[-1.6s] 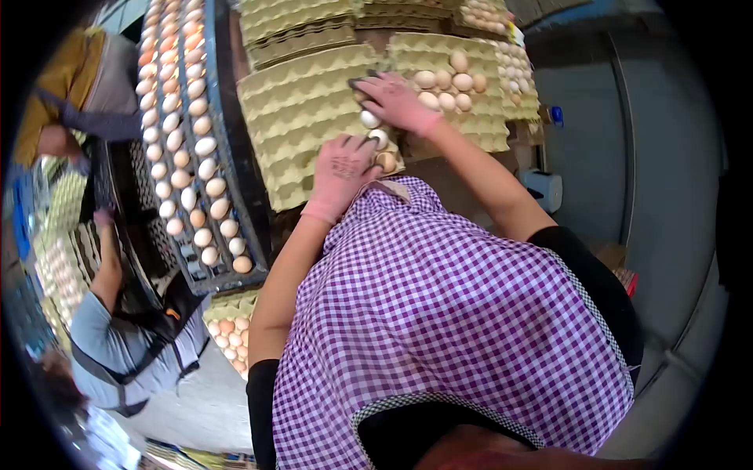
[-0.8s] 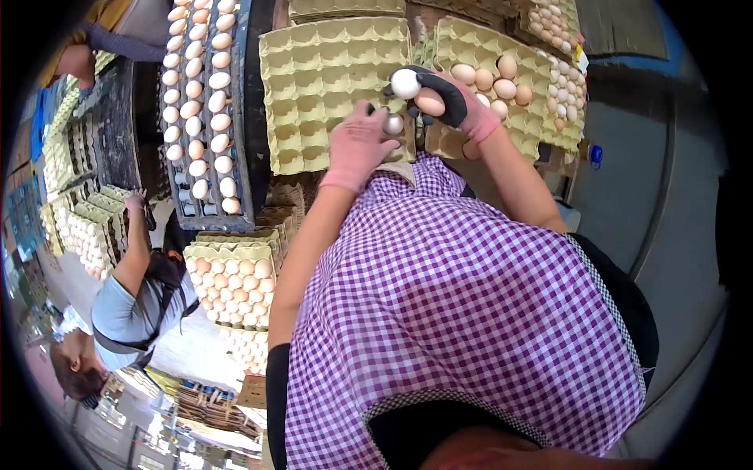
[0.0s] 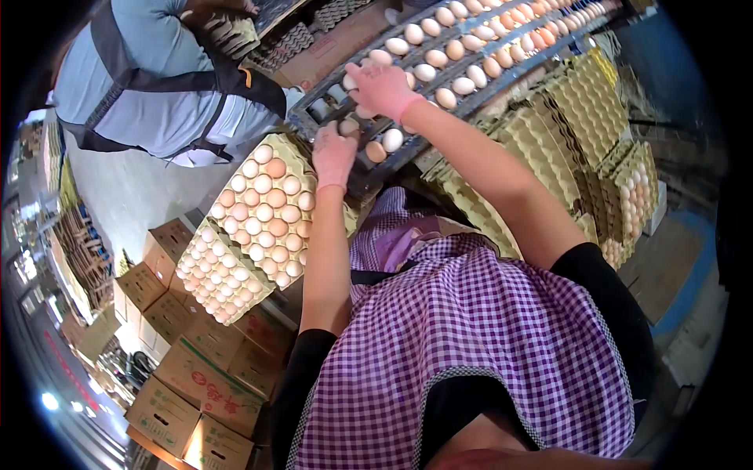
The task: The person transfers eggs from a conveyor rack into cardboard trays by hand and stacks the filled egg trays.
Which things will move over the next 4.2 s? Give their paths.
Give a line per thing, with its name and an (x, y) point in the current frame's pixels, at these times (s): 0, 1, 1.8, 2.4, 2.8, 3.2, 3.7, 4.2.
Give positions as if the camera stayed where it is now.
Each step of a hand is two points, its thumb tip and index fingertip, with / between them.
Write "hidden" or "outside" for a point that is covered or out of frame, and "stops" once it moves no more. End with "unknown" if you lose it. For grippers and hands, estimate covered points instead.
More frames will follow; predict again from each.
green cardboard egg tray: (476, 202) (453, 160) (452, 48) hidden hidden hidden hidden hidden
handful of pale eggs: hidden hidden (405, 116) (396, 120) (393, 115) (348, 171) (378, 128) (382, 139)
handful of light brown eggs: hidden hidden (442, 127) (443, 117) (431, 127) (435, 177) (460, 159) (464, 103)
left hand: (355, 130)/(336, 122) (414, 186)/(397, 161) (357, 189)/(348, 175) (394, 123)/(392, 107) (393, 120)/(387, 101) (351, 163)/(353, 150) (385, 138)/(383, 122) (373, 125)/(378, 127)
right hand: (357, 90)/(356, 73) (464, 216)/(475, 179) (469, 73)/(471, 54) (448, 119)/(443, 106) (418, 143)/(421, 124) (422, 183)/(424, 163) (464, 145)/(451, 141) (458, 111)/(455, 108)

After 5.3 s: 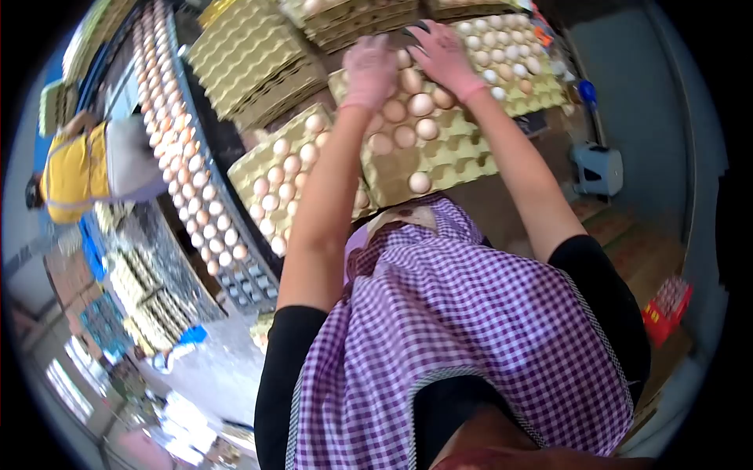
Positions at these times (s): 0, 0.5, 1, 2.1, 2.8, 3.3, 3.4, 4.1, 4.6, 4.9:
handful of pale eggs: (376, 65) (405, 73) (405, 73) (405, 73) hidden hidden hidden hidden hidden hidden
handful of light brown eggs: (424, 45) (455, 59) (455, 59) (455, 59) hidden hidden hidden hidden hidden hidden
handful of pale eggs: hidden hidden (308, 139) (305, 188) (306, 180) (269, 186) (269, 187) (318, 198) (408, 139) (402, 154)
handful of light brown eggs: hidden hidden (366, 113) (387, 142) (416, 168) (408, 190) (404, 192) (408, 197) (454, 136) (445, 133)
left hand: (388, 52)/(380, 35) (327, 173)/(313, 158) (332, 124)/(323, 109) (294, 182)/(295, 160) (335, 178)/(320, 162) (260, 177)/(266, 168) (261, 179)/(264, 172) (311, 189)/(315, 172) (416, 149)/(408, 127) (390, 157)/(384, 127)
right hand: (412, 45)/(413, 23) (354, 116)/(344, 101) (378, 103)/(373, 94) (391, 155)/(385, 144) (420, 148)/(410, 140) (414, 184)/(399, 163) (416, 183)/(400, 162) (414, 181)/(402, 170) (450, 138)/(456, 115) (452, 130)/(450, 109)

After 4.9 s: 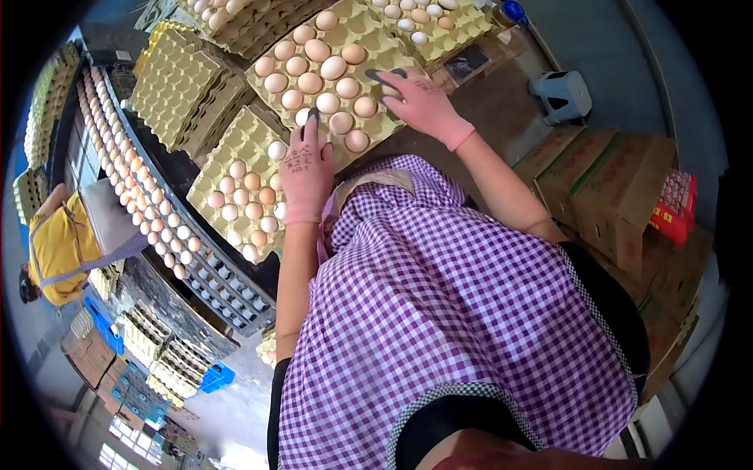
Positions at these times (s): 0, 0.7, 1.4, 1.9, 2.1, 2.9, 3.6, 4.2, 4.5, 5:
handful of light brown eggs: (374, 99) (397, 121) (397, 121) hidden hidden hidden hidden hidden hidden hidden
handful of brown eggs: hidden hidden (281, 158) (325, 152) (333, 150) (303, 134) (340, 110) (413, 9) outside (406, 2)
brown egg: (258, 237) (258, 237) (258, 237) (265, 253) (244, 269) hidden hidden hidden hidden hidden
pale egg pair: hidden (204, 242) (204, 242) (204, 242) (204, 242) (204, 242) (204, 242) (204, 242) (204, 242) (228, 216)
left hand: (330, 146)/(315, 115) (375, 160)/(374, 139) (286, 242)/(273, 238) (305, 230)/(286, 218) (284, 234)/(280, 219) (281, 228)/(273, 219) (298, 211)/(265, 214) unknown
right hand: (389, 97)/(382, 76) (430, 98)/(434, 69) (299, 176)/(290, 164) (333, 146)/(329, 149) (314, 156)/(310, 143) (295, 143)/(291, 130) (350, 105)/(338, 101) (411, 0)/outside outside (283, 140)/(270, 130)

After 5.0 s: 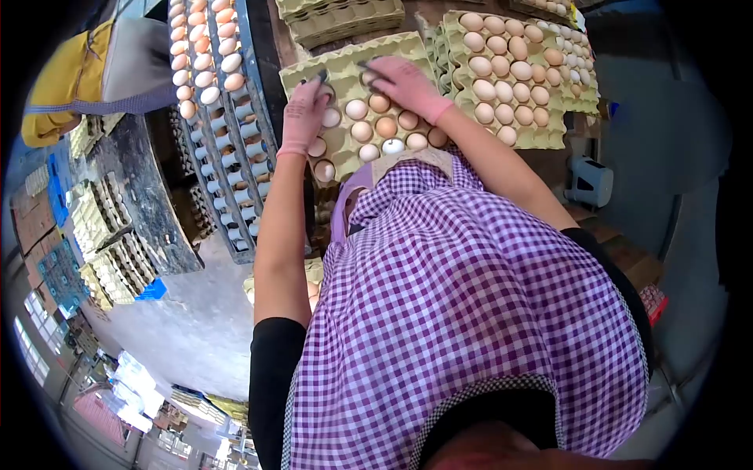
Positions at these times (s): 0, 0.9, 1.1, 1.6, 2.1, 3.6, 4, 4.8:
pale egg pair: (326, 103) (339, 125) (356, 124) (318, 102) (307, 98) hidden hidden hidden
handful of brown eggs: (376, 85) (388, 131) (401, 132) (339, 65) (320, 56) hidden hidden hidden
white egg pair: hidden hidden hidden (379, 146) (379, 146) (261, 149) (274, 69) (274, 69)
pale egg pair: hidden hidden hidden hidden hidden (458, 148) (405, 123) (403, 134)
white egg pair: hidden hidden hidden hidden hidden hidden (436, 90) (458, 114)
left hand: (325, 95)/(321, 77) (344, 136)/(339, 117) (367, 126)/(362, 114) (337, 106)/(310, 94) (348, 136)/(326, 118) (268, 145)/(237, 151) (399, 119)/(397, 96) (397, 145)/(393, 127)
right hand: (376, 80)/(370, 63) (392, 141)/(381, 124) (409, 143)/(398, 123) (348, 72)/(335, 44) (396, 56)/(396, 29) (270, 82)/(257, 62) (423, 87)/(421, 72) (448, 118)/(442, 104)

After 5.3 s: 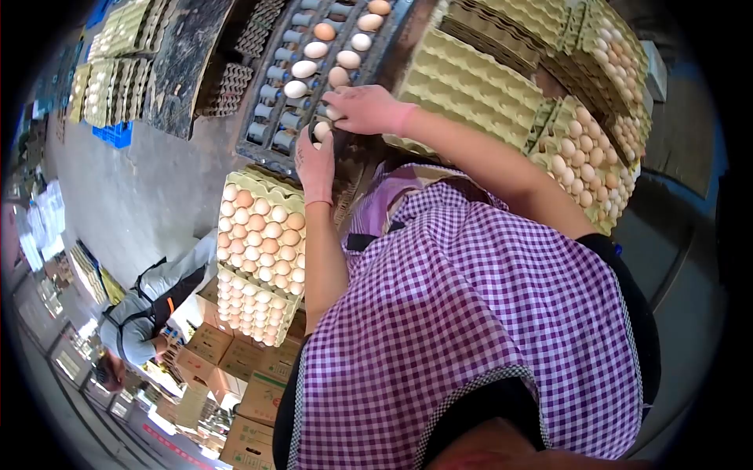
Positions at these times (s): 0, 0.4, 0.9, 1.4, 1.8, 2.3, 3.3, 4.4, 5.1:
green cardboard egg tray: (468, 100) (468, 100) (468, 100) (468, 100) (468, 100) (468, 100) (468, 100) (505, 42) outside
pale egg pair: (321, 132) (330, 147) (304, 218) stops
white egg pair: (335, 110) (291, 181) stops
light brown egg: (462, 130) (458, 129) (454, 128) (383, 109) (344, 57) outside hidden hidden hidden
white egg: hidden hidden (423, 140) (433, 135) (350, 169) (335, 162) outside hidden hidden
left hand: (331, 132)/(315, 125) (351, 149)/(319, 129) (423, 152)/(422, 131) (423, 145)/(415, 125) (343, 180)/(341, 168) (330, 170)/(329, 157) (420, 137)/(409, 109) (490, 176)/(478, 123) (377, 157)/(359, 134)
right hand: (339, 122)/(328, 99) (418, 109)/(416, 82) (466, 133)/(460, 115) (425, 99)/(412, 81) (369, 47)/(362, 44) outside outside (487, 137)/(520, 65) (406, 4)/outside

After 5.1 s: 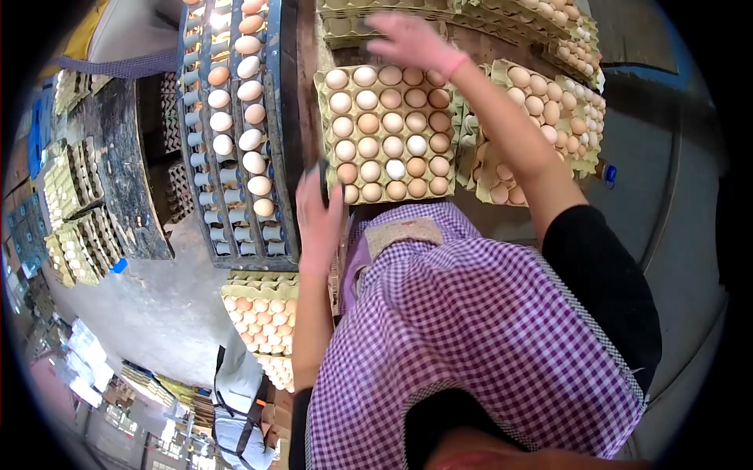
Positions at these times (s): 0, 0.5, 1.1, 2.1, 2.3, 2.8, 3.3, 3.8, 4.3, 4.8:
pale egg: (338, 79) (298, 91) (337, 105) (471, 19) (463, 17) hidden hidden hidden hidden hidden
pale egg pair: (376, 76) (405, 64) (444, 67) (526, 82) (505, 73) (508, 99) (508, 99) hidden hidden hidden
brown egg: (413, 76) (413, 76) (413, 76) (413, 76) (413, 76) (413, 76) (473, 88) (515, 100) hidden hidden
cream egg: (349, 194) (349, 194) (349, 194) (349, 194) (349, 194) (349, 194) (349, 194) (349, 194) (370, 161) (364, 160)
light brown egg pair: (384, 192) (384, 192) (384, 192) (384, 192) (384, 192) (384, 192) (384, 192) (384, 192) (408, 163) (464, 164)
left hand: (337, 188)/(320, 167) (288, 89)/(289, 77) (338, 103)/(341, 94) (481, 47)/(476, 22) (481, 39)/(473, 13) (489, 169)/(497, 150) (397, 165)/(399, 146) (354, 174)/(354, 163) (368, 178)/(373, 159) (357, 170)/(352, 151)
right hand: (373, 47)/(367, 19) (402, 61)/(394, 50) (450, 48)/(436, 44) (517, 87)/(537, 70) (509, 82)/(527, 64) (532, 124)/(544, 111) (437, 45)/(445, 28) (510, 86)/(499, 74) (391, 172)/(389, 154) (435, 164)/(428, 147)

